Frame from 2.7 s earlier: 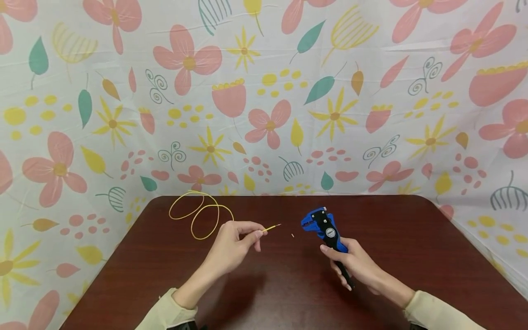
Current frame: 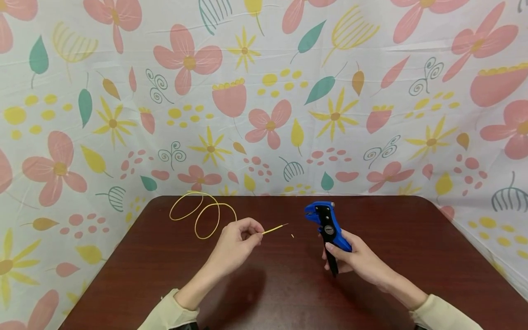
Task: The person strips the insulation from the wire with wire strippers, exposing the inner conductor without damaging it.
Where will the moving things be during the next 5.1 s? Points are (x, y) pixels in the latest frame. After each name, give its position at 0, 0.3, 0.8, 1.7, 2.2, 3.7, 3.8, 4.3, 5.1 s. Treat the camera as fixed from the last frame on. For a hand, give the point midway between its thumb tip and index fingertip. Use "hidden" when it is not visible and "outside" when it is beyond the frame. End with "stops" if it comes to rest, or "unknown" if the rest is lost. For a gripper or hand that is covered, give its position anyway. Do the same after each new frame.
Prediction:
blue and black wire stripper: (328, 232) (326, 234) (320, 237) (314, 240) (316, 239) (315, 243) stops
right hand: (332, 236) (329, 240) (321, 248) (315, 251) (317, 255) (315, 263) stops

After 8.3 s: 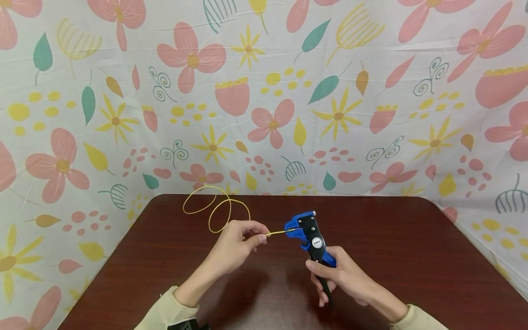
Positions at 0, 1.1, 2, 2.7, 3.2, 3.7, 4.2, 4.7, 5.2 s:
right hand: (318, 267) (323, 261) (322, 263) (321, 263) (321, 263) (322, 263) (320, 259) (320, 254) (321, 253)

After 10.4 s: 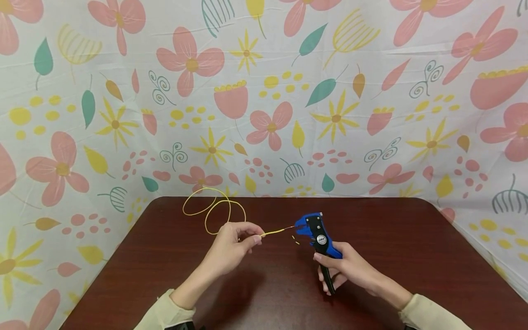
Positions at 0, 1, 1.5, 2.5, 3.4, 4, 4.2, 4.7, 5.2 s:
blue and black wire stripper: (321, 241) (316, 245) (314, 248) (312, 249) (313, 248) stops
right hand: (323, 254) (316, 261) (313, 263) (312, 269) (312, 267) stops

